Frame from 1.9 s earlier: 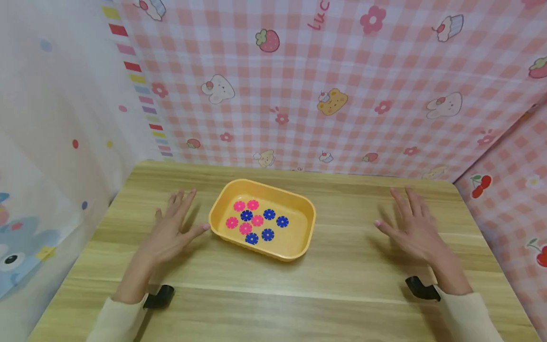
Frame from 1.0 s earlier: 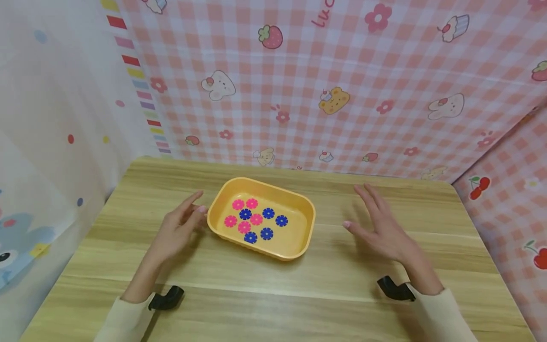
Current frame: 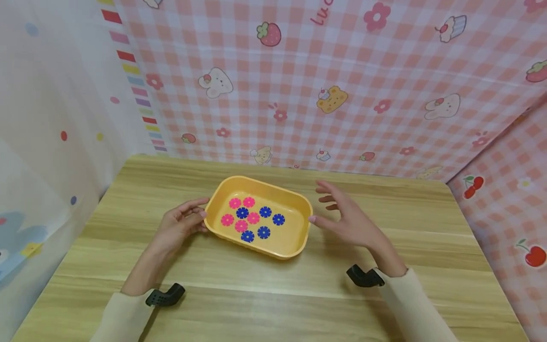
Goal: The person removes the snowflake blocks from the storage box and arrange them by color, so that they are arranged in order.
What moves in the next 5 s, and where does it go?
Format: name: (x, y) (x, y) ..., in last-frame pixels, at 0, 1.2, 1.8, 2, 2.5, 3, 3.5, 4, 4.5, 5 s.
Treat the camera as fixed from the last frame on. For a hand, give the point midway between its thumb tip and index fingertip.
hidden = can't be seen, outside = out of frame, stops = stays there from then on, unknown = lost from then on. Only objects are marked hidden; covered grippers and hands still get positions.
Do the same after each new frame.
blue snowflake block: (279, 219) (279, 219) (278, 220) (278, 220) (279, 222) (272, 216) (275, 207) (294, 196) (317, 194) (332, 200)
right hand: (310, 197) (273, 217) (274, 219) (275, 219) (276, 221) (272, 213) (276, 207) (294, 195) (315, 192) (329, 197)

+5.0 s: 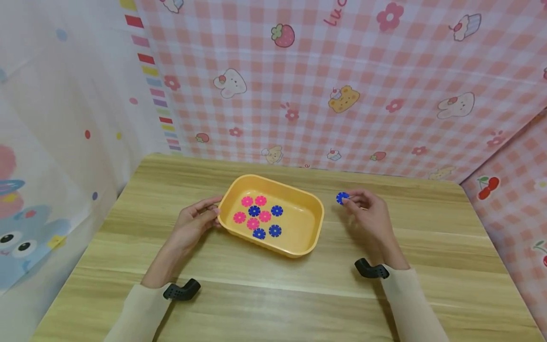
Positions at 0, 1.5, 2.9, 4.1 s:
right hand: (340, 196) (349, 199) (296, 204) (271, 228)

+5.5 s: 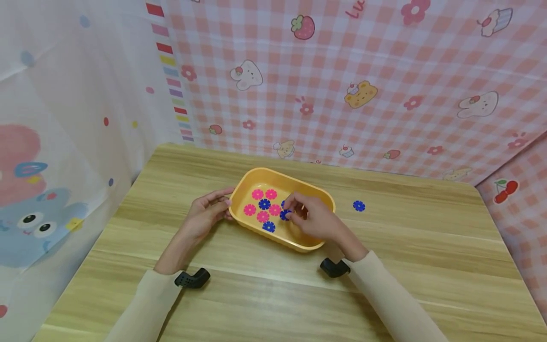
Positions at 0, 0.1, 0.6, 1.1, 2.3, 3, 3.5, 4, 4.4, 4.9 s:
blue snowflake block: (285, 216) (286, 213) (292, 207) (313, 199) (359, 198) (375, 207) stops
right hand: (285, 212) (286, 210) (291, 203) (312, 196) (356, 194) (372, 203) (372, 203) (368, 194) (352, 187) (330, 192)

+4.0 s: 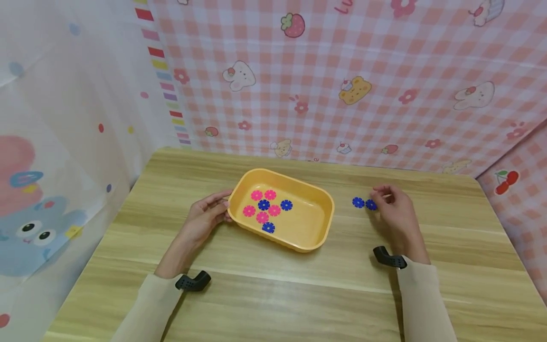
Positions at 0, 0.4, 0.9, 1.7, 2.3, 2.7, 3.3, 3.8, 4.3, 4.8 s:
blue snowflake block: (286, 205) (286, 205) (286, 205) (286, 205) (286, 205) (286, 205) (287, 210) (288, 211) (289, 214) (299, 209)
right hand: (367, 190) (350, 184) (328, 190) (289, 205) (281, 211) (282, 206) (284, 207) (284, 208) (288, 209) (300, 206)

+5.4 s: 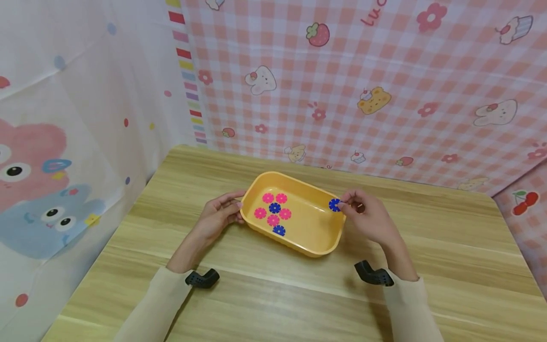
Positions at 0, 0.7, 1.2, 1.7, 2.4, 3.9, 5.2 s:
blue snowflake block: (335, 205) (370, 199) (381, 204) (393, 207) (398, 217) hidden (398, 218)
right hand: (336, 203) (369, 197) (379, 203) (390, 205) (396, 215) (367, 198) (309, 214)

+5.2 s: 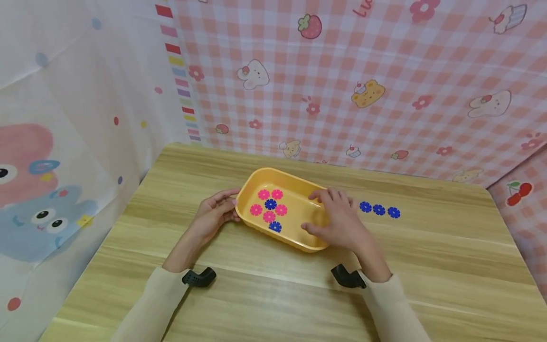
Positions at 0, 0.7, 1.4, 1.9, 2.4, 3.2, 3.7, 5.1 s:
blue snowflake block: (275, 226) (275, 226) (278, 227) (283, 229) (292, 225) (318, 210) (339, 203) (399, 203)
right hand: (304, 210) (279, 226) (273, 227) (278, 227) (289, 221) (318, 206) (338, 200) (397, 200)

